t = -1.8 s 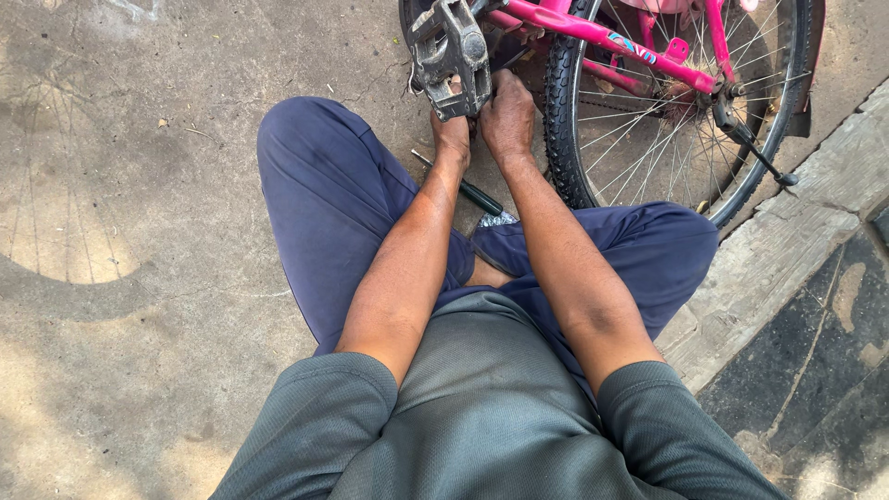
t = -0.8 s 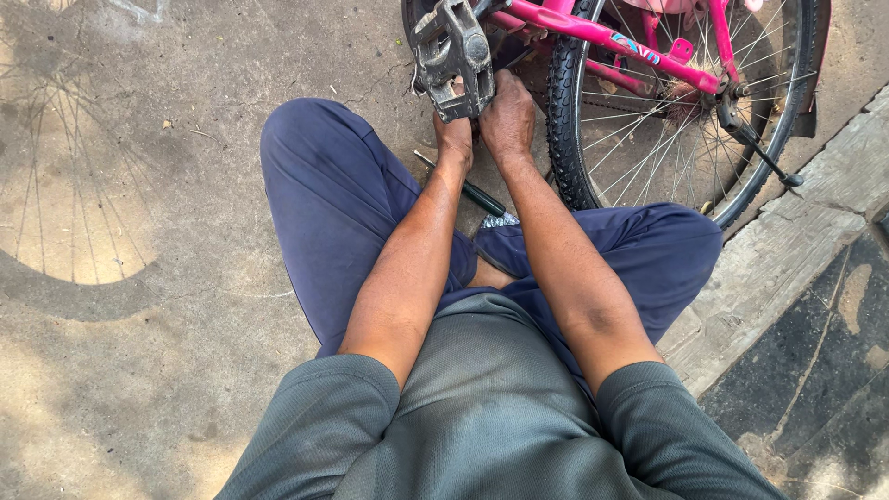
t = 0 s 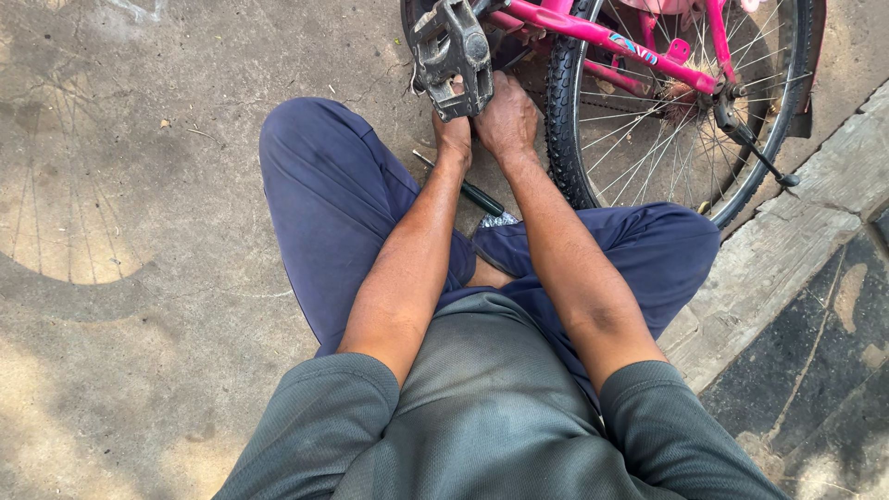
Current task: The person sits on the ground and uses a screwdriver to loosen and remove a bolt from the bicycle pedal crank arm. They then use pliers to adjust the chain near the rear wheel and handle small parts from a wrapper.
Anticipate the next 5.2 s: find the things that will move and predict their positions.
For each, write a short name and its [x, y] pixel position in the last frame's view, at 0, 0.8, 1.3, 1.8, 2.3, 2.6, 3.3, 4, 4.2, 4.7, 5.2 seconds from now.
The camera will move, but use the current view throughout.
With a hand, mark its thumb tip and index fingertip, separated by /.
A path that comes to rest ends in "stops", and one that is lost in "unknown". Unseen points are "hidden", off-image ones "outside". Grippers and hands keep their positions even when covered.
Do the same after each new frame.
dark green-handled screwdriver: [469, 192] [469, 192] [469, 192] [469, 192] [469, 192] [469, 192] [469, 192] [458, 182] [460, 185] [480, 178] [560, 136]
left hand: [458, 74]/[466, 74] [458, 74]/[467, 73] [455, 71]/[469, 72] [454, 69]/[467, 71] [454, 70]/[468, 71] [452, 70]/[467, 75] [463, 74]/[458, 72] [476, 95]/[469, 92] [480, 89]/[472, 85] [471, 79]/[469, 89] [480, 96]/[468, 92]
right hand: [475, 95]/[492, 89] [476, 92]/[489, 85] [482, 95]/[490, 88] [482, 91]/[488, 88] [478, 88]/[493, 83] [480, 85]/[490, 83] [477, 80]/[483, 89] [462, 189]/[460, 182] [462, 197]/[458, 184] [478, 193]/[477, 186] [541, 154]/[548, 129]

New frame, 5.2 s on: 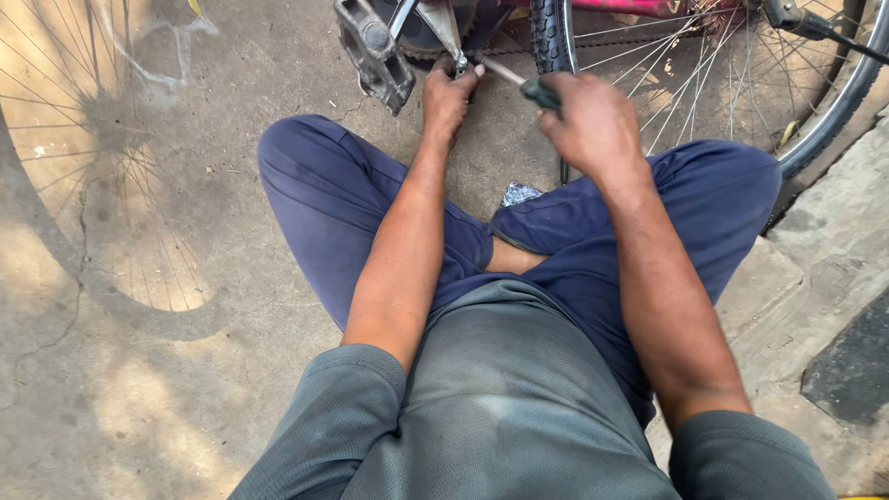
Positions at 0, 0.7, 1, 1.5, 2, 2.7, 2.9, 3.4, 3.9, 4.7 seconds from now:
dark green-handled screwdriver: [535, 90] [490, 79] [481, 80] [487, 77] [470, 55] [470, 55] [477, 58] [473, 54] [463, 65] [490, 66]
left hand: [480, 66]/[470, 65] [489, 57]/[484, 65] [491, 55]/[480, 47] [494, 46]/[461, 41] [489, 44]/[476, 34] [479, 48]/[481, 54] [480, 45]/[478, 48] [477, 49]/[475, 45] stops
right hand: [543, 113]/[547, 84] [539, 87]/[509, 68] [542, 85]/[507, 69] [519, 82]/[538, 61] [514, 53]/[525, 40] [525, 55]/[535, 50] [529, 62]/[537, 42] [526, 57]/[537, 48] [513, 56]/[528, 56] [539, 75]/[542, 56]

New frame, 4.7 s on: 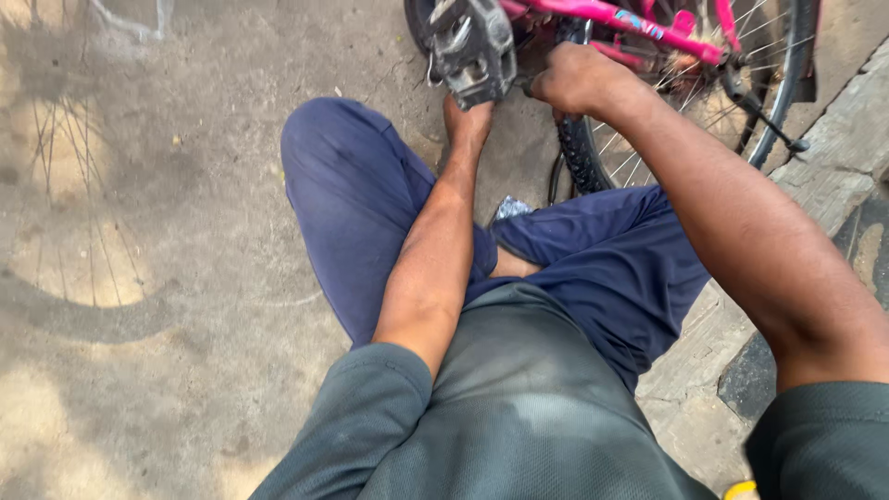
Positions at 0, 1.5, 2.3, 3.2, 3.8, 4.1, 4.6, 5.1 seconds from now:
right hand: [547, 102]/[550, 86] [551, 107]/[532, 83] [547, 101]/[534, 81] [545, 85]/[554, 78] [555, 93]/[552, 74] [558, 101]/[553, 83] [544, 91]/[549, 92] [533, 90]/[557, 93]

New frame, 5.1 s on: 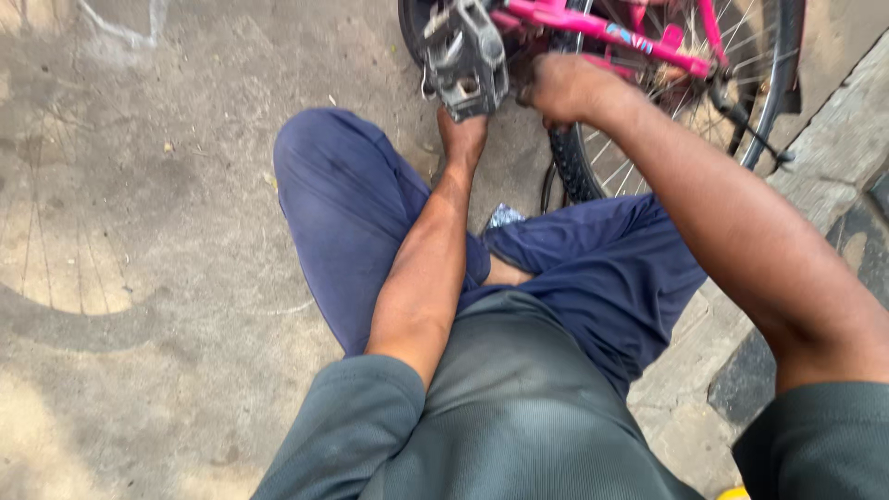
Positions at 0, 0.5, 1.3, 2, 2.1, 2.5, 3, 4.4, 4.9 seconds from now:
right hand: [526, 102]/[550, 104] [533, 99]/[554, 90] [539, 106]/[542, 96] [536, 100]/[540, 92] [534, 100]/[542, 102] [532, 111]/[543, 100] [529, 104]/[537, 94] [538, 105]/[542, 91] [539, 99]/[541, 82]

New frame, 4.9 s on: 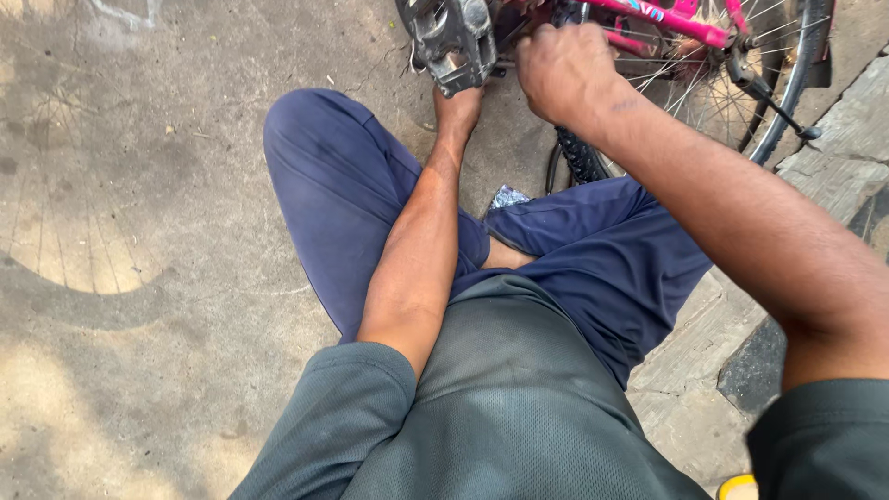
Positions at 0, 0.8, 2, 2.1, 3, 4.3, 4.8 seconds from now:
dark green-handled screwdriver: [521, 58] [526, 66] [532, 180] [529, 184] [536, 162] stops
small silver wrench: hidden hidden [457, 82] [456, 82] [426, 87] hidden hidden
left hand: [487, 57]/[480, 45] [490, 63]/[478, 52] [452, 94]/[456, 91] [449, 88]/[454, 84] [410, 64]/[424, 63] [428, 53]/[429, 47] [421, 47]/[418, 34]
right hand: [540, 75]/[543, 56] [534, 81]/[545, 70] [504, 172]/[512, 160] [502, 175]/[510, 163] [457, 88]/[443, 55] [442, 70]/[453, 63] [490, 150]/[496, 145]

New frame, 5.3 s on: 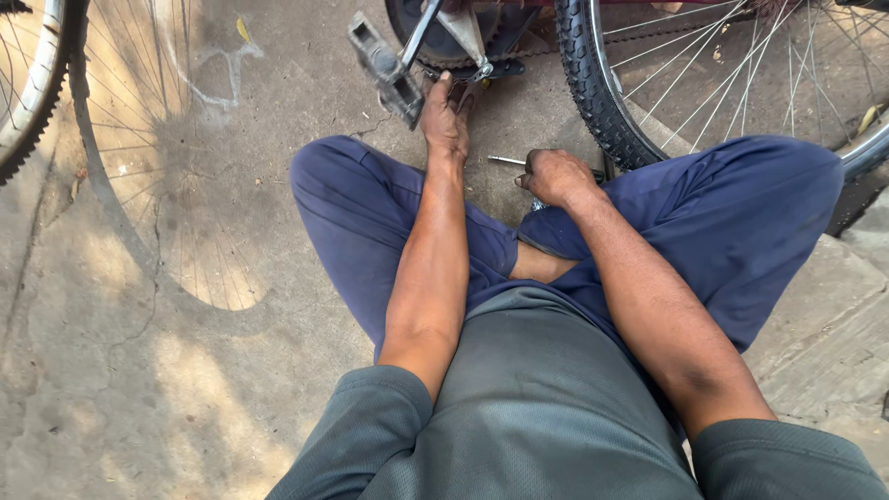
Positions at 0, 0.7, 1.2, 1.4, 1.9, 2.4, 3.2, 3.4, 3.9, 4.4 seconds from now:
dark green-handled screwdriver: [531, 165] [526, 160] [475, 156] stops
metal pliers: [608, 167] hidden hidden hidden hidden [604, 168] [532, 131] [549, 160] [670, 190] outside
left hand: [445, 64]/[445, 52] [430, 61]/[436, 66] [409, 63]/[420, 58] [404, 54]/[421, 44] [415, 54]/[430, 50] [589, 162]/[576, 145] [542, 112]/[545, 122] [571, 146]/[571, 147] [567, 127]/[559, 110] [554, 107]/[520, 100]
right hand: [520, 183]/[534, 173] [510, 169]/[525, 163] [513, 97]/[509, 98] [478, 112]/[481, 113] [524, 133]/[535, 135] [684, 78]/[699, 79] [655, 70]/[669, 68] [597, 111]/[601, 90] [684, 161]/[641, 163] outside

